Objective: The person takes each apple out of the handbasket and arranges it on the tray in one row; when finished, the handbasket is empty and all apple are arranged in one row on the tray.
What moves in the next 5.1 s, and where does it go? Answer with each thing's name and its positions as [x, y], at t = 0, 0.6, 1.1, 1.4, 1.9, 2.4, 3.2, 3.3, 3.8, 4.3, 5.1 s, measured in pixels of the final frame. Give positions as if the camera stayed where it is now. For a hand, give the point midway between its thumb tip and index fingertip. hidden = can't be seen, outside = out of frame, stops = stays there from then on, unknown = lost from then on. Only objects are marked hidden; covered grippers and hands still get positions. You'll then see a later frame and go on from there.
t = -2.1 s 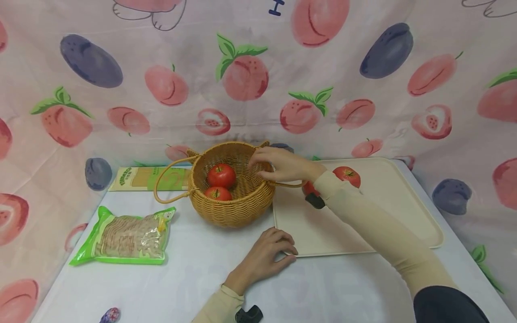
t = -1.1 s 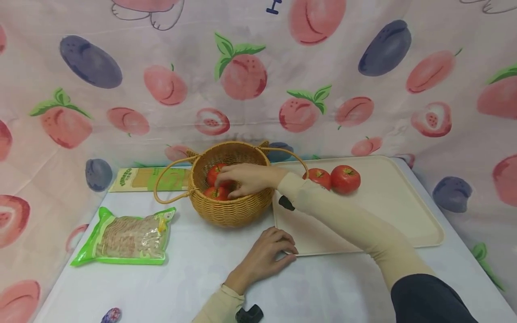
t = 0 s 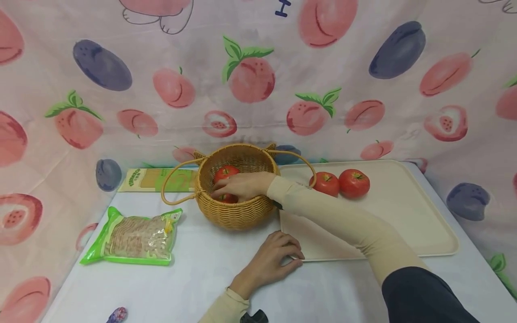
red apple: [227, 197] [230, 199] [231, 200] [232, 200] [229, 200] [231, 192] [246, 177] [249, 176] [260, 164] [282, 159] [323, 162]
right hand: [223, 200] [221, 201] [223, 203] [224, 205] [225, 205] [227, 197] [240, 178] [243, 176] [254, 165] [277, 160] [317, 162]

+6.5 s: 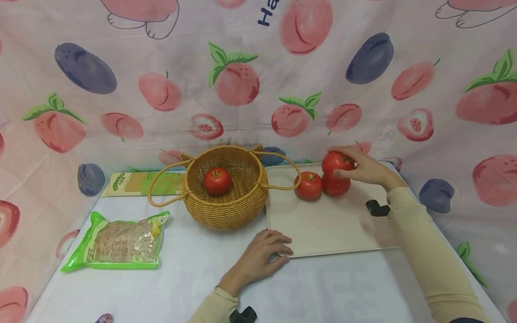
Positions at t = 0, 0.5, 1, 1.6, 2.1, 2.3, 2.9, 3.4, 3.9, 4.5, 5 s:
red apple: [338, 165] [345, 163] [351, 165] [357, 167] [362, 170] [364, 171] [363, 178] [361, 181] stops
right hand: [332, 162] [340, 159] [346, 160] [352, 162] [358, 165] [359, 166] [356, 175] [354, 177] [356, 174] [353, 167] [341, 163]

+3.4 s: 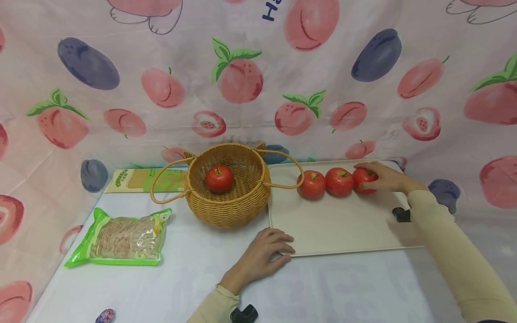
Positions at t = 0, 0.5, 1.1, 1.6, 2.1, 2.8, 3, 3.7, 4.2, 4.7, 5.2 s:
right hand: [358, 177] [360, 173] [357, 166] [345, 162] [329, 158] [302, 159] [296, 159] [275, 164] [259, 168] [246, 172] [233, 178]

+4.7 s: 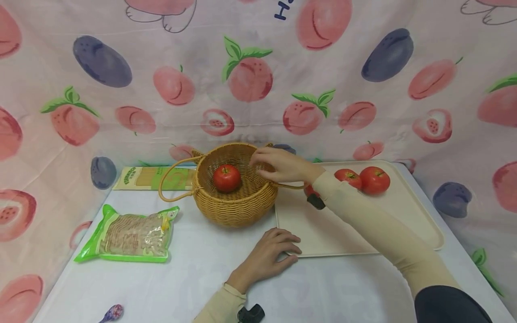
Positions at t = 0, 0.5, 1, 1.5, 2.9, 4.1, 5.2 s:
red apple: [226, 178] [226, 178] [226, 178] [225, 179] [232, 189] [231, 187] [238, 174]
right hand: [255, 171] [241, 176] [233, 179] [225, 182] [230, 192] [227, 190] [235, 175]

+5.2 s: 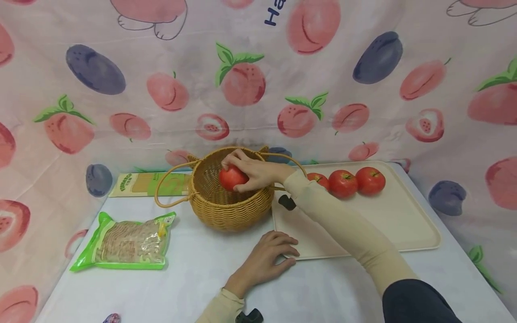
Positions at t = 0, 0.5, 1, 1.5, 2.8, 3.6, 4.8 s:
red apple: [233, 178] [237, 176] [247, 167] [257, 163] [309, 164] [339, 164] [372, 164]
right hand: [230, 179] [235, 176] [245, 169] [254, 165] [304, 163] [334, 161] [364, 159]

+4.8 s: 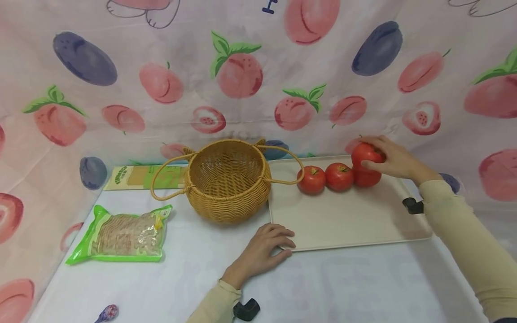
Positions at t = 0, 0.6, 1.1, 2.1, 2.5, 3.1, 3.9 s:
red apple: [368, 157] [378, 158] [385, 159] [394, 162] [393, 164] [391, 168] [388, 170]
right hand: [361, 152] [372, 153] [379, 155] [387, 156] [387, 158] [385, 164] [383, 167]

